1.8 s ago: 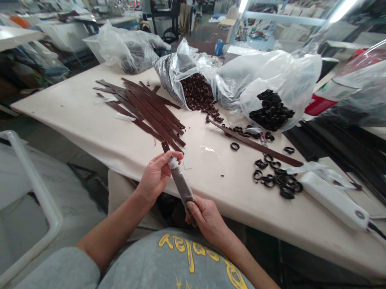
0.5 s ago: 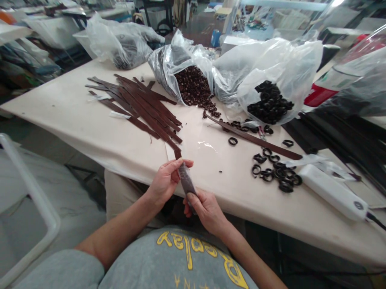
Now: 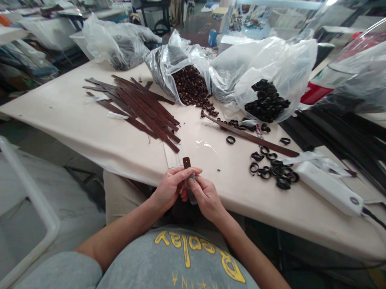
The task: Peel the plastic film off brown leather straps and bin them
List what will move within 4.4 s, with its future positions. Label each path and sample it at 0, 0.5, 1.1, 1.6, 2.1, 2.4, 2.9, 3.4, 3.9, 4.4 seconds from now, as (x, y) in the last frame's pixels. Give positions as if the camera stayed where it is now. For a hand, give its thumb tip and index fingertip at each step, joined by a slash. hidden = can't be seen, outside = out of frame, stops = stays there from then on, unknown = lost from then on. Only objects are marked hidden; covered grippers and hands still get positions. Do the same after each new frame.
brown leather strap: (192, 191) (192, 190) (199, 182) (198, 186) (200, 190) (220, 193) (231, 159) (233, 188) (204, 216) (211, 219)
clear plastic film sleeve: (192, 191) (191, 187) (200, 184) (200, 188) (200, 190) (215, 189) (231, 159) (226, 188) (203, 216) (210, 220)
left hand: (193, 170)/(199, 173) (184, 158)/(190, 161) (204, 185)/(209, 181) (200, 177)/(203, 173) (182, 163)/(188, 156) (180, 164)/(181, 151) (188, 167)/(189, 161) (174, 155)/(186, 158) (186, 154)/(194, 155) (175, 153)/(189, 154)
right hand: (188, 179)/(185, 191) (193, 195)/(190, 205) (200, 191)/(197, 201) (200, 192)/(198, 202) (216, 203)/(204, 186) (244, 196)/(226, 202) (255, 162)/(238, 153) (242, 180)/(230, 183) (203, 213)/(207, 227) (214, 212)/(212, 224)

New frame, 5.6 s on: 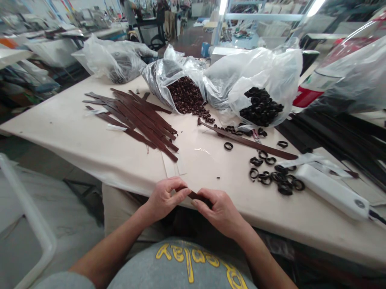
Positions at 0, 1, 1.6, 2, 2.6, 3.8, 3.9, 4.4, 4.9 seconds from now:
brown leather strap: (198, 198) (200, 199) (210, 208) (221, 206) (238, 195) (213, 189) stops
left hand: (190, 190)/(190, 195) (200, 192)/(197, 200) (207, 214)/(201, 205) (219, 209)/(212, 207) (220, 126)/(219, 126) (205, 180)/(205, 172) (204, 179)/(205, 171) (208, 185)/(210, 177) (207, 182)/(206, 166)
right hand: (193, 200)/(197, 206) (200, 203)/(197, 205) (215, 211)/(215, 219) (227, 207)/(226, 217) (239, 196)/(234, 206) (213, 194)/(213, 207) (213, 194)/(213, 208) (213, 194)/(213, 208) (210, 193)/(211, 207)

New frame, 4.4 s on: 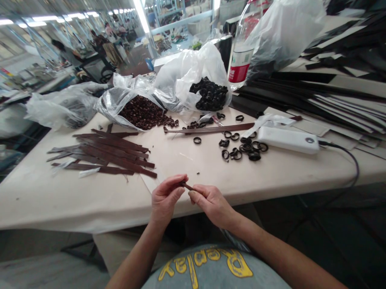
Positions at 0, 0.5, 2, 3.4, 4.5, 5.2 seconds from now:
brown leather strap: (189, 188) (187, 191) (184, 198) (184, 192) (179, 202) (210, 184)
clear plastic film sleeve: hidden hidden (191, 201) (193, 198) (184, 205) (210, 187)
small brown leather loop: (182, 184) hidden hidden hidden hidden (197, 145)
left hand: (183, 187)/(181, 179) (178, 185)/(171, 172) (178, 193)/(181, 186) (190, 199)/(194, 190) (152, 187)/(165, 181) (230, 226)/(229, 212)
right hand: (189, 193)/(195, 206) (186, 194)/(193, 206) (187, 207)/(192, 209) (188, 200)/(189, 204) (186, 212)/(194, 219) (204, 189)/(203, 200)

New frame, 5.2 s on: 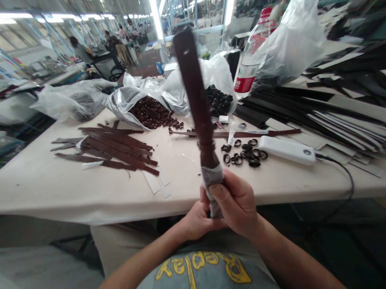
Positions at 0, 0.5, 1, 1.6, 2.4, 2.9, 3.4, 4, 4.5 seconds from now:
brown leather strap: (213, 183) (224, 205) (217, 222) (207, 222) (193, 221) (197, 214) (198, 215) (197, 210) (195, 206)
clear plastic film sleeve: (213, 186) (227, 203) (273, 214) (203, 222) (194, 222) hidden hidden hidden hidden
left hand: (229, 226)/(228, 214) (197, 215)/(203, 218) (208, 232)/(204, 239) (163, 217)/(167, 208) (163, 208)/(169, 200) (191, 210)/(198, 199) (191, 208)/(191, 214) (194, 206)/(193, 211) (193, 203)/(193, 206)
right hand: (210, 184)/(208, 194) (263, 166)/(252, 180) (209, 227)/(213, 224) (210, 222)/(212, 226) (199, 221)/(198, 227) (191, 221)/(193, 219) (195, 221)/(200, 218) (195, 213)/(196, 212) (198, 209)/(197, 214)

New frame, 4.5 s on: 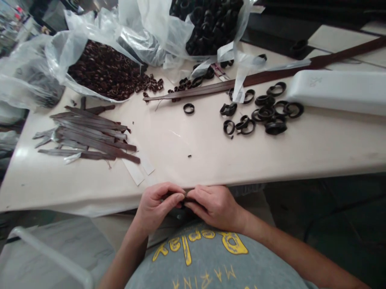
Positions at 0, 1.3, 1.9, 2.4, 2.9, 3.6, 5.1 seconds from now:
brown leather strap: (186, 198) (183, 214) (178, 220) (185, 209) (202, 179) (226, 153) (176, 218)
left hand: (182, 195)/(184, 197) (180, 206)/(187, 199) (179, 225)/(181, 210) (174, 216)/(174, 214) (164, 177)/(170, 174) (177, 88)/(182, 83) (166, 224)/(165, 215)
right hand: (188, 204)/(189, 205) (179, 212)/(181, 208) unknown

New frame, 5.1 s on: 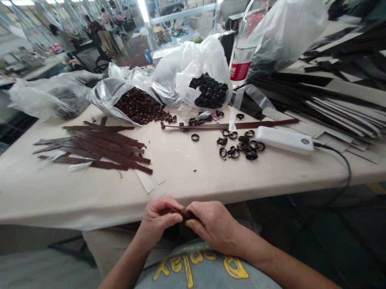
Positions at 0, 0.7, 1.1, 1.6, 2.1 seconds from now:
brown leather strap: (187, 215) (182, 217) (179, 215) (178, 219) (175, 217)
small brown leather loop: (183, 213) (185, 215) (186, 217) (173, 217) hidden
left hand: (182, 215)/(180, 211) (178, 219)/(175, 213) (185, 222)/(183, 215) (173, 219)/(172, 211) (161, 214)/(162, 207)
right hand: (187, 220)/(190, 221) (188, 227)/(192, 224) (184, 226)/(188, 226) (185, 229)/(187, 225) (188, 219)/(181, 214)

